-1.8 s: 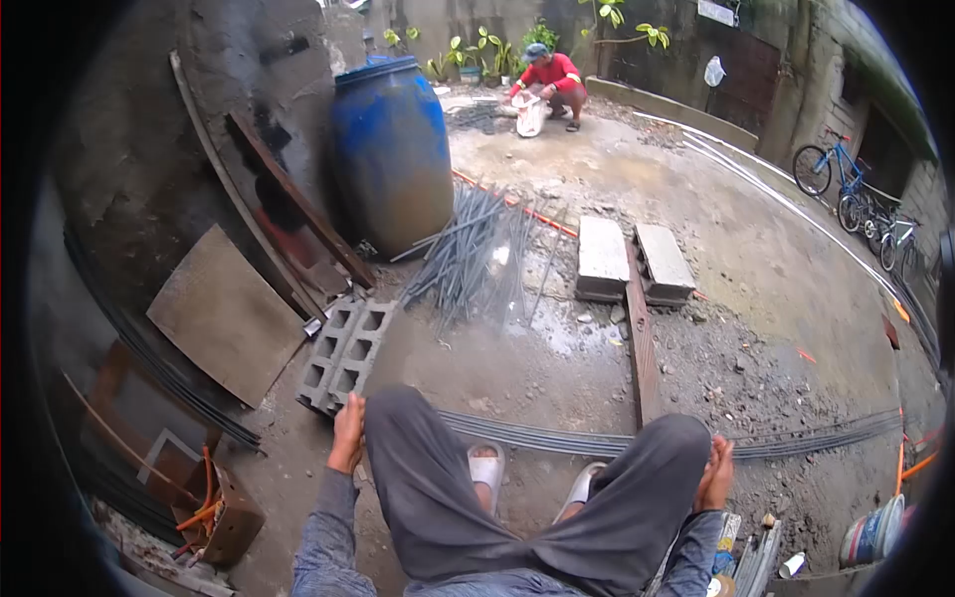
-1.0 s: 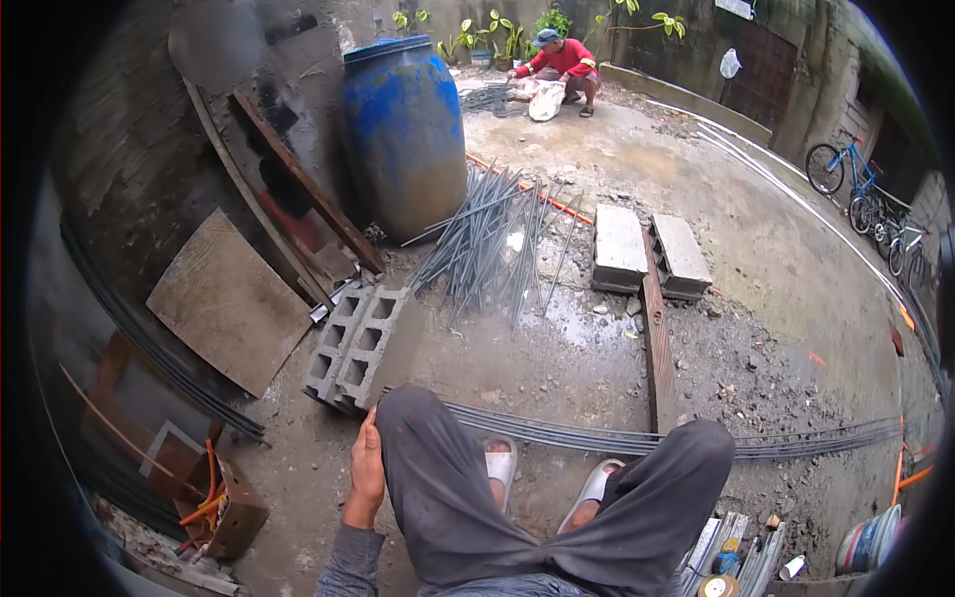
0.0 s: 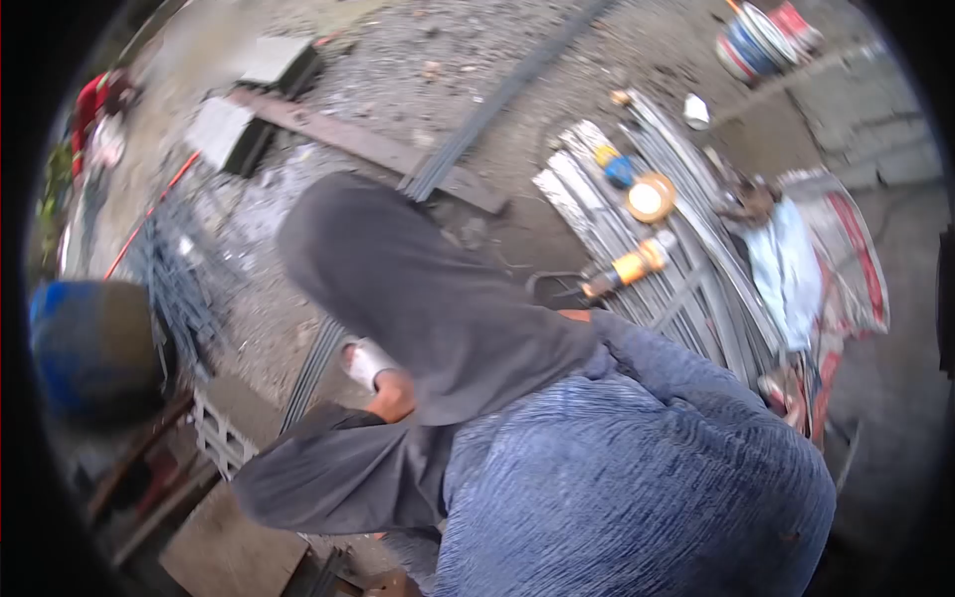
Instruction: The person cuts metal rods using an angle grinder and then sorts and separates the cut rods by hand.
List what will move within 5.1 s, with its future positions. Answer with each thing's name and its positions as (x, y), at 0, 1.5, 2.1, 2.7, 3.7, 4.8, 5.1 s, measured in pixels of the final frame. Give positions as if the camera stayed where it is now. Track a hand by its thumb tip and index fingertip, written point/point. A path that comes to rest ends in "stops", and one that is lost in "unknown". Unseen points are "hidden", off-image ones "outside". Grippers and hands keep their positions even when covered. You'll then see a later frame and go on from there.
yellow and black angle grinder: (628, 269) (628, 269) (628, 269) (628, 269) (586, 52) (630, 102) (658, 108)
left hand: (281, 443)/(301, 427) (290, 495)/(302, 478) (304, 495)/(312, 479) (278, 478)/(285, 467) (537, 235)/(500, 194) (621, 336)/(637, 303) (634, 358)/(652, 325)
right hand: (528, 315)/(524, 335) (603, 259)/(621, 274) (587, 247)/(607, 254) (595, 235)/(611, 240) (611, 13)/(571, 23) (711, 148)/(674, 127) (735, 158)/(695, 135)

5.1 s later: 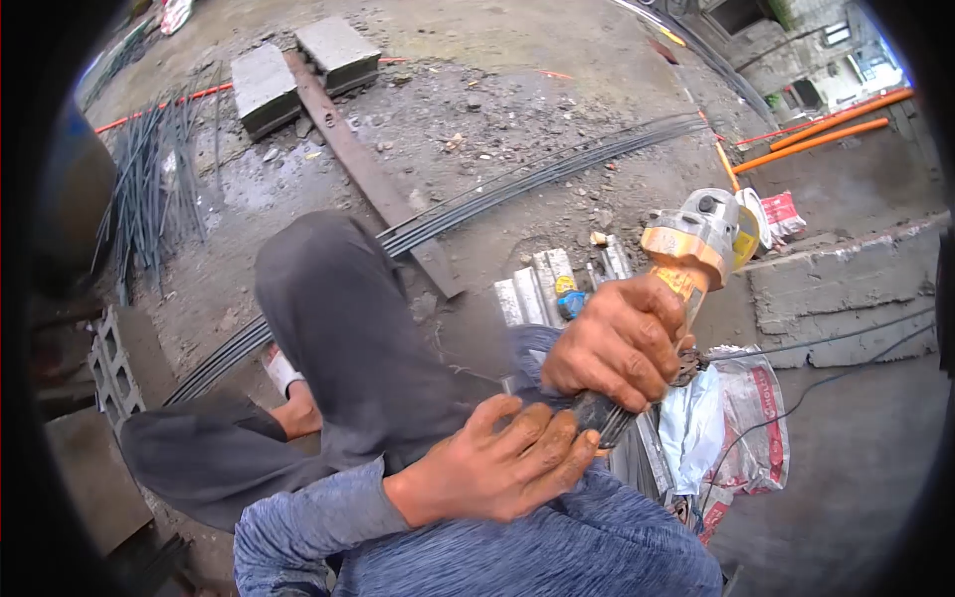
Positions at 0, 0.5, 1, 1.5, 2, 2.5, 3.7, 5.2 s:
yellow and black angle grinder: (667, 296) (546, 284) (548, 280) (554, 266) (483, 262) (459, 256) (441, 249) (441, 248)
left hand: (566, 457)/(592, 435) (512, 377)/(495, 336) (501, 354)/(491, 319) (176, 242)/(179, 222) (370, 287)/(344, 242) (367, 280)/(355, 259) stops
right hand: (694, 333)/(675, 312) (574, 260)/(538, 245) (569, 257)/(542, 258) (545, 257)/(540, 261) (464, 274)/(475, 267) (442, 266)/(454, 259) (428, 261)/(440, 253) (429, 262)/(438, 254)

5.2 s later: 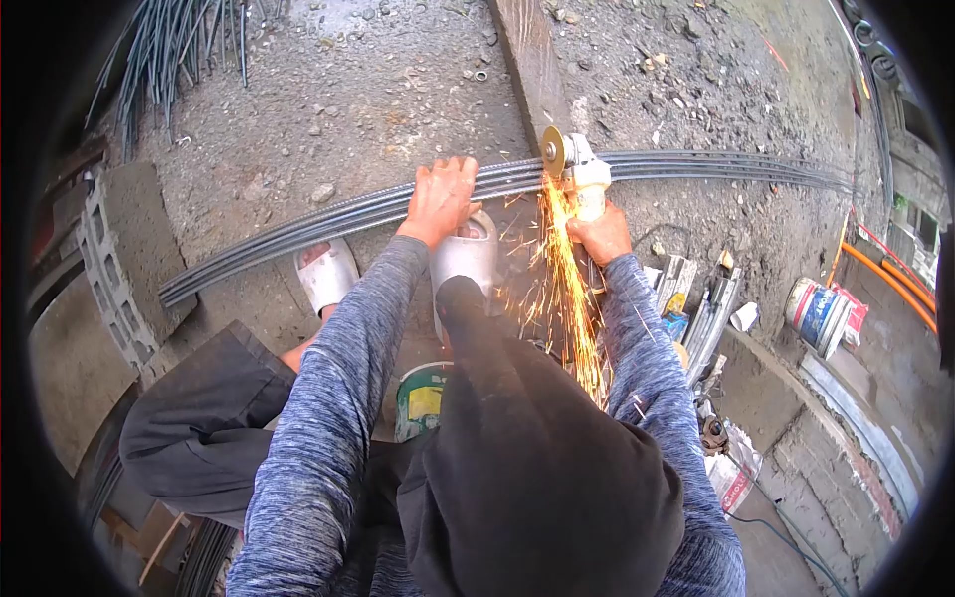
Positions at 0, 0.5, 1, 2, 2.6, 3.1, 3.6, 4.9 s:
yellow and black angle grinder: (588, 203) (590, 211) (591, 215) (589, 223) (591, 236) (600, 242) (588, 217) (586, 202)
right hand: (569, 224)/(582, 211) (566, 229)/(579, 210) (567, 232)/(579, 216) (570, 242)/(585, 229) (571, 253)/(587, 241) (578, 257)/(592, 249) (568, 236)/(582, 225) (567, 224)/(581, 213)

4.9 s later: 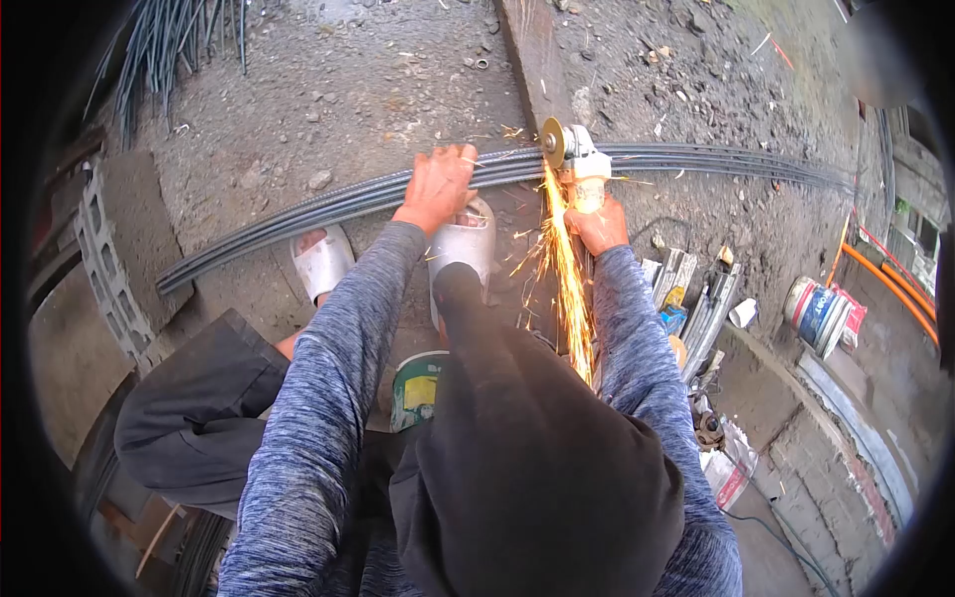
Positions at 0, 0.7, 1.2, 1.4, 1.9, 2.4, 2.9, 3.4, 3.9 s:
yellow and black angle grinder: (586, 193) (590, 206) (589, 210) (590, 215) (589, 227) (589, 234) (591, 216) (590, 199) (591, 208)
right hand: (567, 213)/(581, 204) (567, 224)/(578, 210) (569, 228)/(581, 216) (569, 233)/(580, 222) (570, 243)/(586, 231) (570, 249)/(585, 237) (571, 233)/(584, 223) (569, 218)/(582, 206) (568, 227)/(580, 216)

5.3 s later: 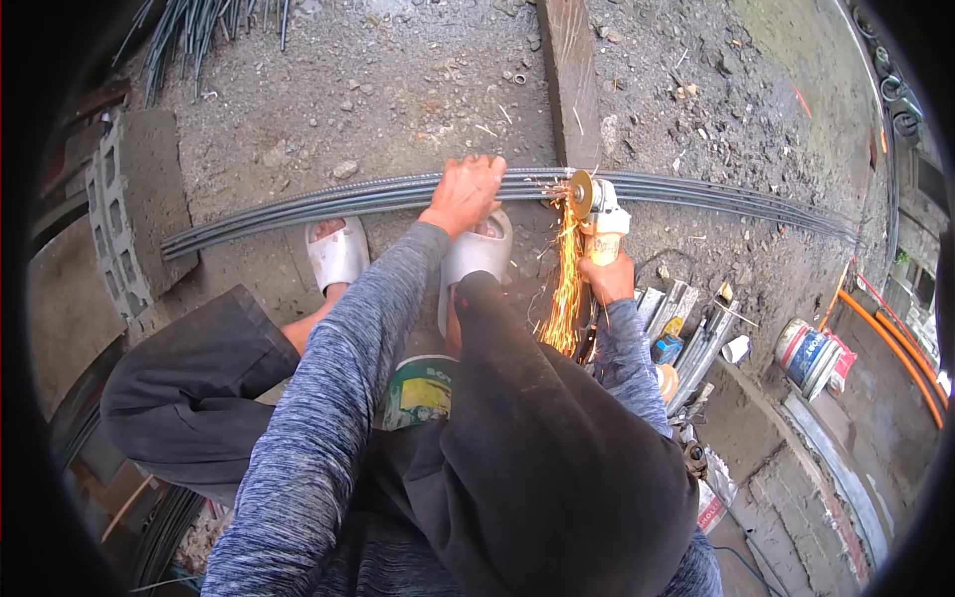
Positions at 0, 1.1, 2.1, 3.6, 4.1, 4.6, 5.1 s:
right hand: (581, 260)/(595, 253) (583, 247)/(592, 235) (582, 267)/(595, 260) (583, 244)/(595, 233) (584, 257)/(599, 246) (582, 263)/(596, 257) (583, 264)/(595, 260)

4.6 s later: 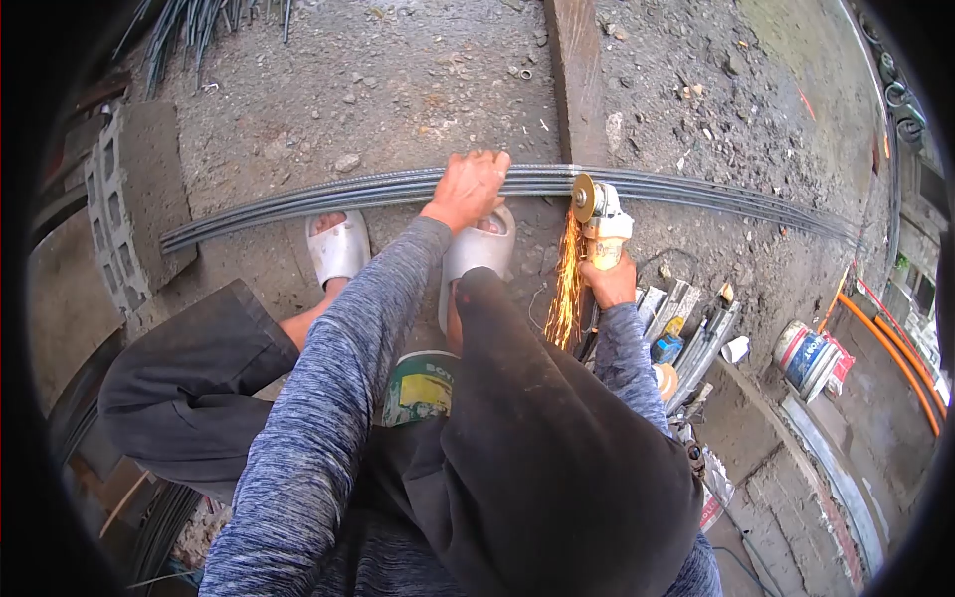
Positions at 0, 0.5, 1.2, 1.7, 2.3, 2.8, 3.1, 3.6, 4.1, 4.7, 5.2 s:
yellow and black angle grinder: (604, 249) (605, 249) (608, 223) (609, 231) (606, 248) (608, 235) (610, 225) (608, 238) (606, 249) (609, 233) (609, 225)
right hand: (585, 261)/(599, 256) (586, 262)/(598, 258) (588, 236)/(601, 233) (587, 245)/(600, 239) (584, 263)/(599, 256) (585, 248)/(600, 243) (585, 238)/(600, 233) (587, 249)/(600, 242) (585, 263)/(598, 257) (587, 246)/(601, 242) (588, 239)/(600, 234)

